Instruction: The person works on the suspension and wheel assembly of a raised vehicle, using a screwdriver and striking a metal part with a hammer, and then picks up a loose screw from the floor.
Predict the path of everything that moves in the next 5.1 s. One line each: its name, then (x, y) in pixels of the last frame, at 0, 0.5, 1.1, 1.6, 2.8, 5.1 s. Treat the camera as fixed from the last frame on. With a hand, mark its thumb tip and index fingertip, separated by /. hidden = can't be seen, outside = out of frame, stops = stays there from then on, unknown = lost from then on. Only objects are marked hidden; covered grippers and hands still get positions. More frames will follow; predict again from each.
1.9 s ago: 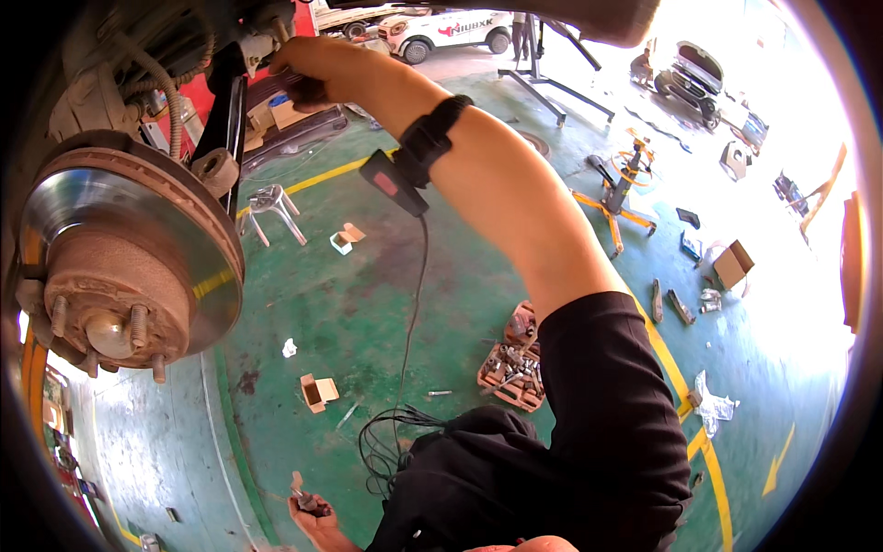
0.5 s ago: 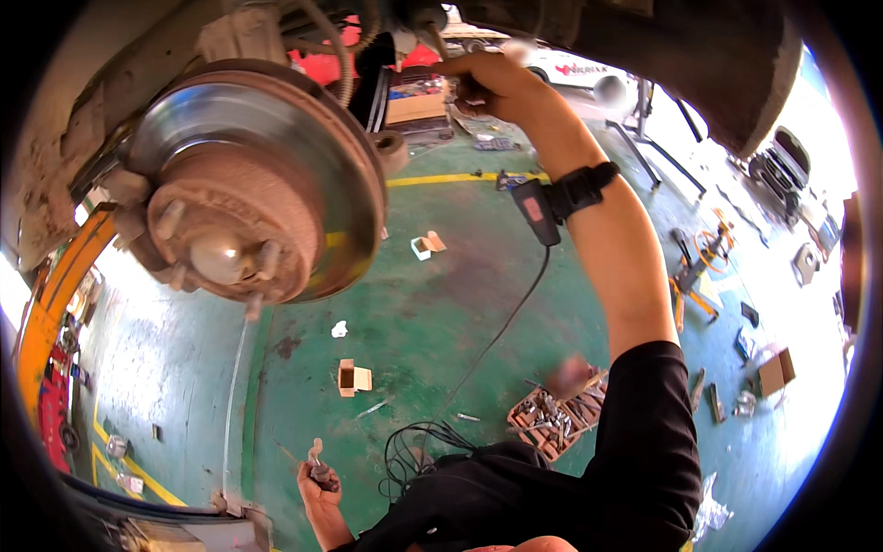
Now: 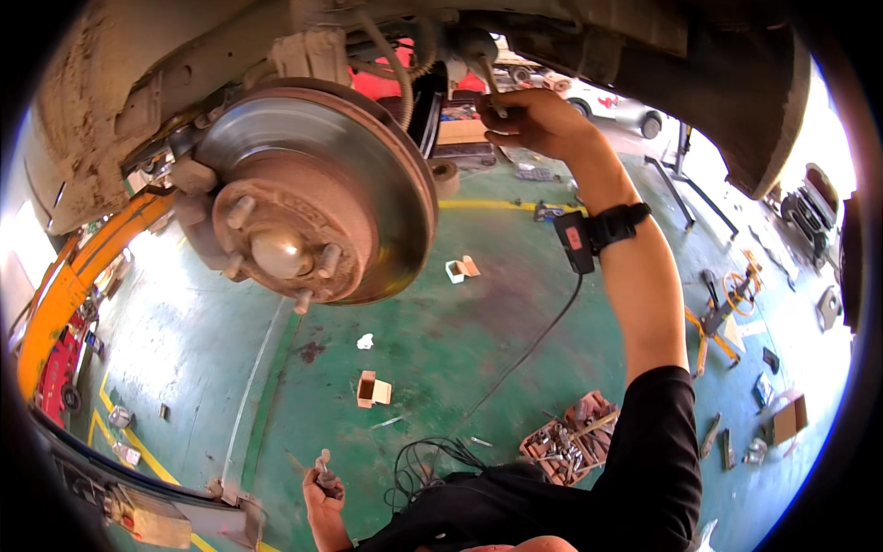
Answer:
screwdriver with red and yellow handle: (308, 473) (310, 474) (313, 458) (319, 445) (304, 431) (309, 448)
metal tie rod end: (324, 475) (329, 477) (329, 461) (335, 449) (318, 435) (323, 454)
left hand: (312, 468)/(321, 471) (319, 471)/(325, 474) (322, 454)/(329, 458) (326, 441)/(334, 447) (309, 424)/(311, 438) (314, 446)/(323, 450)
right hand: (492, 94)/(494, 103) (494, 93)/(499, 108) (501, 98)/(491, 97) (487, 92)/(485, 98) (476, 100)/(504, 100) (511, 87)/(511, 112)

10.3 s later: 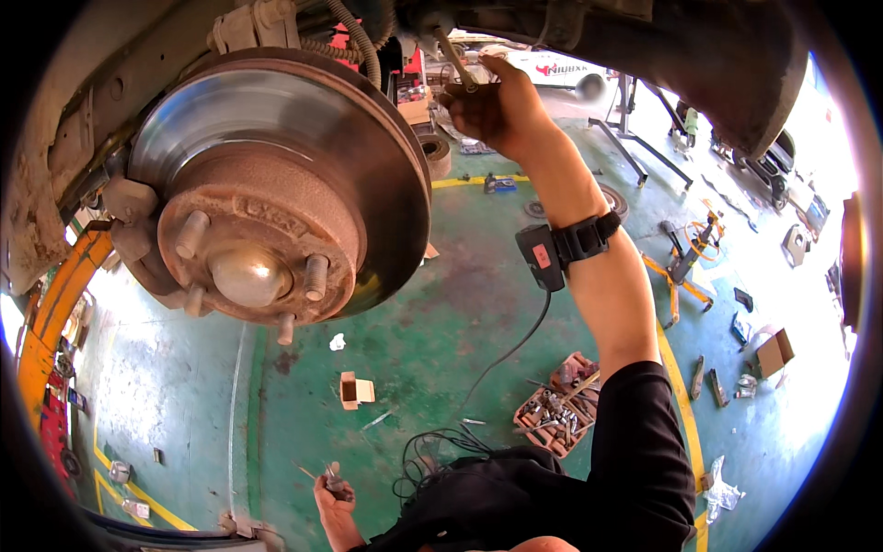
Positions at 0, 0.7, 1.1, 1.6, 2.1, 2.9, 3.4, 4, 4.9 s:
screwdriver with red and yellow handle: (317, 479) (315, 477) (314, 475) (312, 472) (315, 470) (317, 469) (385, 392) (549, 408) (683, 338)
metal tie rod end: (333, 479) (332, 477) (329, 473) (326, 473) (328, 469) (323, 470) (361, 397) (473, 399) (594, 351)
small metal nut: (470, 87) (475, 85) (477, 85) (471, 85) (475, 85) (634, 403) (649, 495) (669, 532) (739, 483)
left hand: (319, 475)/(332, 469) (320, 472)/(330, 475) (318, 470)/(327, 473) (318, 467)/(328, 469) (316, 467)/(329, 470) (319, 462)/(328, 464) (390, 392)/(389, 405) (550, 411)/(546, 418) (683, 346)/(681, 350)
right hand: (485, 66)/(458, 91) (489, 68)/(465, 86) (493, 66)/(465, 88) (489, 64)/(461, 80) (481, 64)/(460, 78) (512, 219)/(503, 241) (642, 506)/(650, 494) (666, 537)/(674, 528) (739, 487)/(743, 481)

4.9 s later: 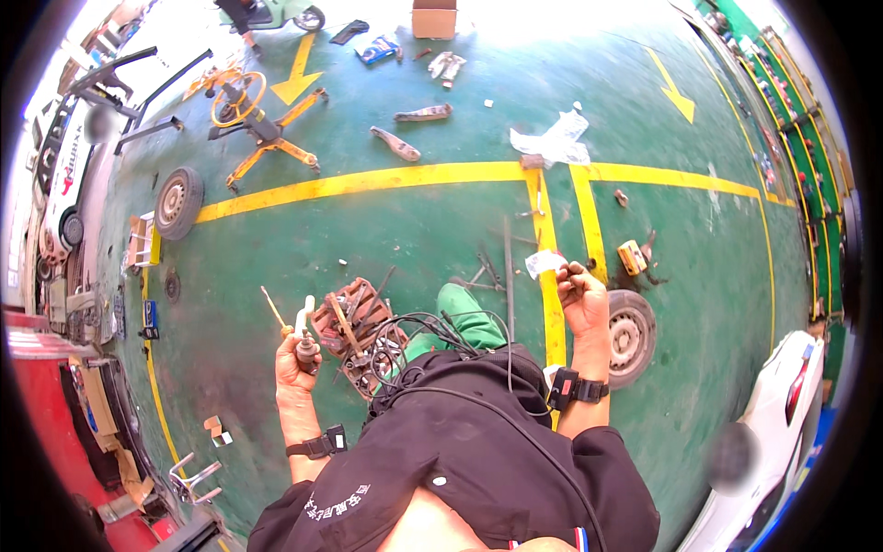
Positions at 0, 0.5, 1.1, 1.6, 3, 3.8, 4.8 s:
screwdriver with red and yellow handle: (286, 330) (262, 251) (247, 121) (275, 68) (225, 81) (215, 118) (208, 185)
metal tie rod end: (305, 335) (280, 251) (261, 116) (290, 73) (405, 47) stops
small metal nut: (568, 275) (503, 147) hidden hidden hidden outside (245, 63)
left hand: (296, 334)/(302, 333) (276, 249)/(282, 247) (260, 119)/(262, 121) (279, 68)/(283, 74) (232, 79)/(235, 83) (220, 115)/(224, 117) (214, 179)/(216, 178)
right hand: (576, 277)/(572, 265) (509, 149)/(501, 137) (301, 84)/(299, 97) (297, 71)/(297, 77) (377, 7)/(375, 6) outside (247, 61)/(248, 65)

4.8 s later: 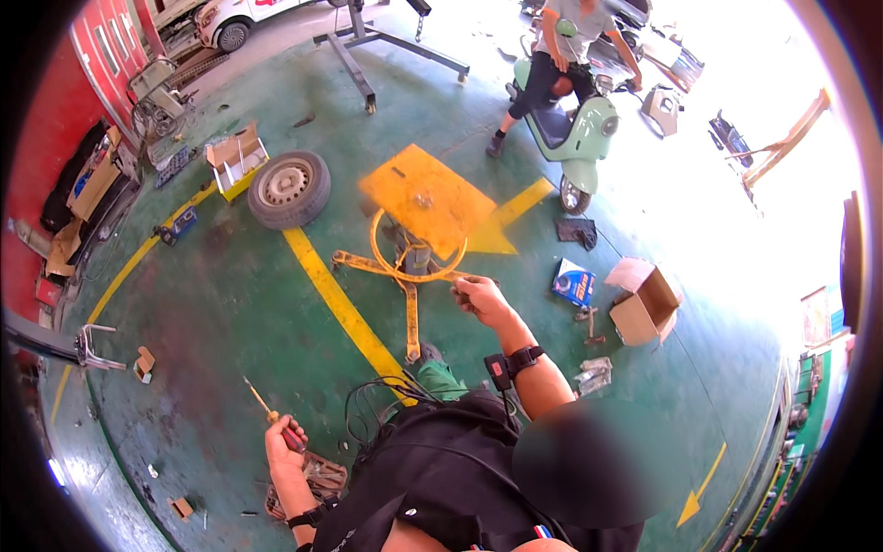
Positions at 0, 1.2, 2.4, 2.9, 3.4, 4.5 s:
screwdriver with red and yellow handle: (273, 417) (318, 450) outside outside outside outside
small metal nut: (454, 280) (450, 200) hidden hidden hidden hidden
left hand: (284, 416)/(288, 418) (323, 444)/(328, 445) outside outside outside unknown
right hand: (458, 282)/(454, 286) (443, 205)/(444, 201) (297, 462)/(295, 459) outside outside outside

